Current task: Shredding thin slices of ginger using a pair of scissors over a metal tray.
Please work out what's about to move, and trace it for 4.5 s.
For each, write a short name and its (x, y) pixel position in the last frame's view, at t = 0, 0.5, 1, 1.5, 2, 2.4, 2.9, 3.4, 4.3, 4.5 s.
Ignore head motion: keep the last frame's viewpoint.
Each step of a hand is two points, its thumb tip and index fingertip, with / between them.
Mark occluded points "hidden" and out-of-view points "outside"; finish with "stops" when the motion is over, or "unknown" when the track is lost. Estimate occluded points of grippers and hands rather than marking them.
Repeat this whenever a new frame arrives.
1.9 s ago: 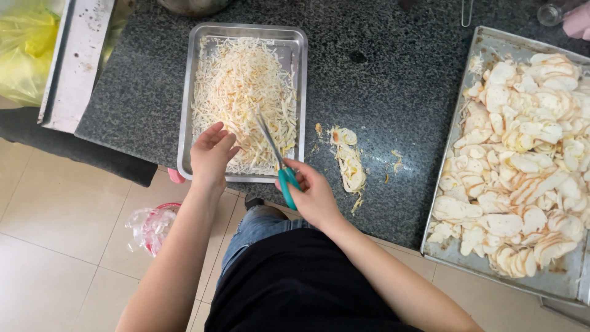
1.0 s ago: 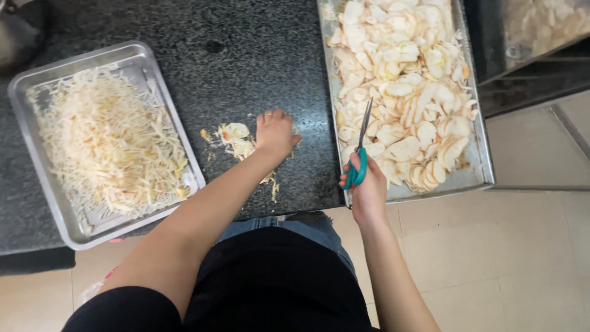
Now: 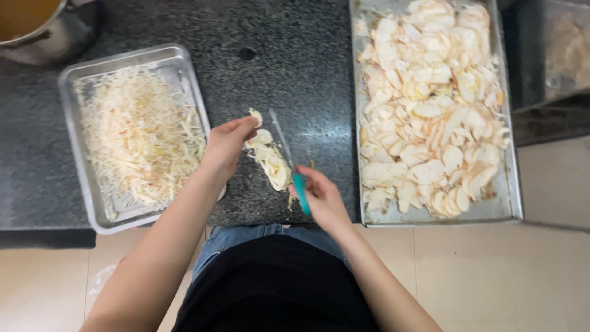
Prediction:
teal-handled scissors: (294, 172) (205, 185) (184, 194) (176, 198) (187, 192) (181, 186) (185, 186) (224, 156) (336, 155) (341, 158)
small pile of ginger slices: (272, 163) (272, 163) (272, 163) (272, 163) (272, 163) (272, 163) (272, 163) (272, 163) (279, 166) (271, 149)
small ginger piece: (255, 118) (158, 155) (136, 171) (134, 172) (121, 169) (121, 160) (114, 158) hidden hidden hidden
thin pale ginger slice: (261, 137) (261, 137) (261, 137) (261, 137) (261, 137) (261, 137) (261, 137) (261, 137) (261, 137) (256, 124)
left hand: (257, 122)/(254, 118) (155, 154)/(159, 154) (133, 170)/(137, 168) (130, 172)/(132, 169) (123, 170)/(124, 168) (119, 164)/(127, 162) (119, 171)/(116, 156) (157, 179)/(148, 156) (284, 194)/(290, 189) (272, 172)/(280, 166)
right hand: (288, 189)/(297, 171) (214, 207)/(210, 181) (203, 215)/(190, 192) (198, 217)/(181, 193) (208, 210)/(189, 189) (198, 206)/(185, 183) (200, 205)/(190, 183) (221, 174)/(231, 157) (327, 164)/(336, 157) (333, 169)/(342, 162)

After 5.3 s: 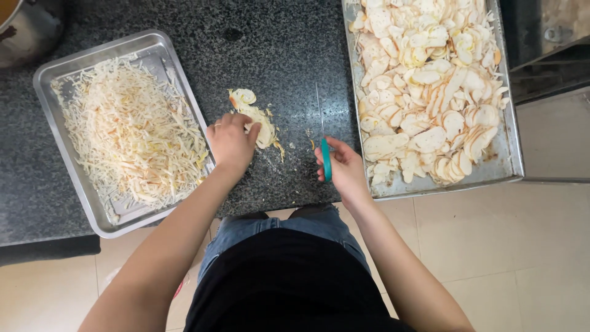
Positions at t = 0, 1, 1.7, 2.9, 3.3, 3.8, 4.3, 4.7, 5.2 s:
teal-handled scissors: (323, 136) (301, 146) (198, 174) (157, 184) (159, 186) (159, 185) (162, 185) stops
thin pale ginger slice: (242, 97) (243, 105) (142, 141) (101, 161) (98, 161) (102, 160) stops
left hand: (258, 126)/(249, 124) (236, 113)/(245, 101) (148, 143)/(152, 151) (111, 155)/(120, 162) (111, 154)/(119, 160) (115, 154)/(122, 160) (118, 153)/(123, 159) stops
right hand: (316, 149)/(325, 142) (295, 161)/(304, 150) (201, 192)/(201, 180) (162, 200)/(165, 189) (161, 206)/(166, 188) (161, 204)/(166, 190) (164, 204)/(169, 189) (166, 204)/(173, 187) (167, 206)/(174, 186)

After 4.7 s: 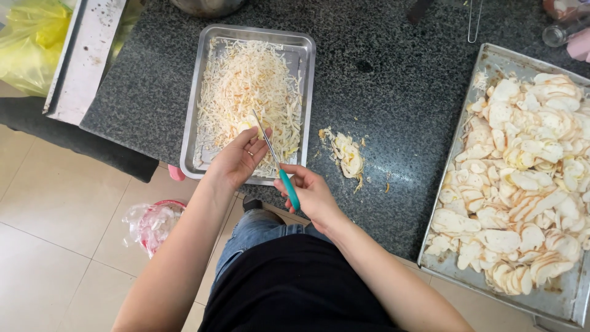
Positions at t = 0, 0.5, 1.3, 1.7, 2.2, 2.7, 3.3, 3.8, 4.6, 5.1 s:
right hand: (275, 181)/(279, 170) (274, 183)/(279, 170) (272, 183)/(278, 169) (271, 183)/(280, 168) (270, 185)/(279, 166) (271, 186)/(279, 168) (276, 188)/(281, 167) (275, 188)/(280, 164) (283, 190)/(284, 165) (276, 189)/(281, 165)

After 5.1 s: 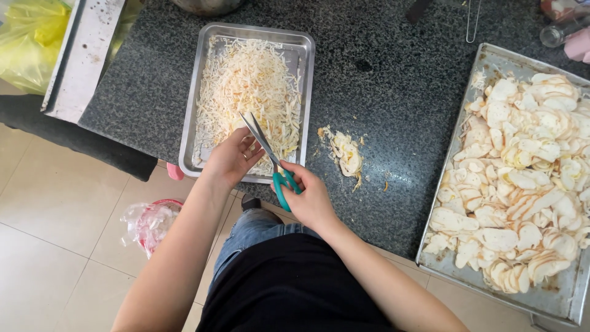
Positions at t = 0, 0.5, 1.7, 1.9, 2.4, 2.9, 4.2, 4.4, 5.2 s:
left hand: (249, 126)/(250, 132) (252, 129)/(240, 134) (247, 127)/(238, 134) (245, 127)/(239, 131) (244, 126)/(240, 130) (241, 123)/(241, 129) (241, 122)/(249, 127) stops

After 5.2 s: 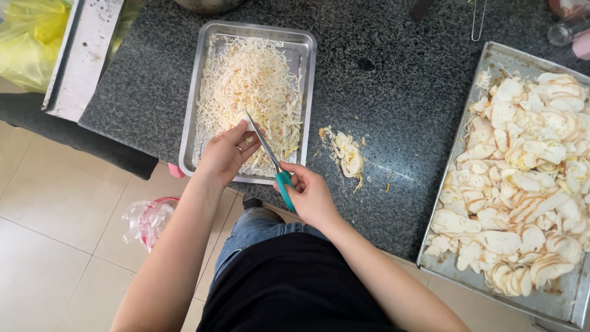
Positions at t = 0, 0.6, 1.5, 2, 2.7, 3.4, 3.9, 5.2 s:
left hand: (242, 121)/(250, 128) (243, 122)/(252, 127) (242, 122)/(254, 127) (243, 122)/(254, 124) (245, 125)/(255, 123) (244, 125)/(251, 125) (247, 128)/(248, 127) (246, 132)/(242, 125)

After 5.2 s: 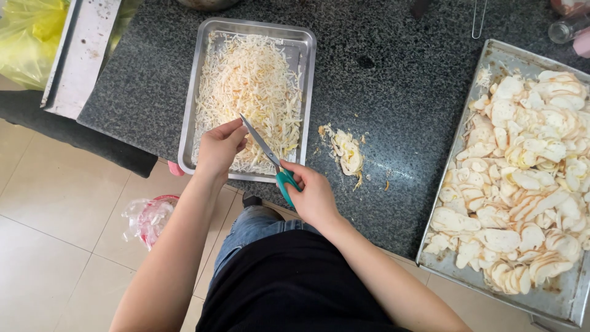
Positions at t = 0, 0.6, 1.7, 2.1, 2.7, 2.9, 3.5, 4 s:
teal-handled scissors: (277, 164) (277, 166) (301, 159) (370, 156) (401, 186) (404, 187) (373, 165) (310, 172)
thin pale ginger slice: hidden hidden hidden hidden (344, 145) (347, 142) (317, 124) (255, 115)
left hand: (246, 130)/(241, 123) (242, 132)/(237, 121) (239, 127)/(240, 126) (306, 143)/(308, 139) (345, 163)/(357, 160) (345, 159)/(354, 159) (315, 123)/(313, 125) (246, 112)/(253, 113)
right hand: (284, 188)/(280, 164) (284, 189)/(280, 166) (294, 170)/(301, 160) (367, 156)/(363, 162) (407, 184)/(395, 185) (410, 186)/(397, 187) (373, 175)/(366, 173) (319, 181)/(307, 184)

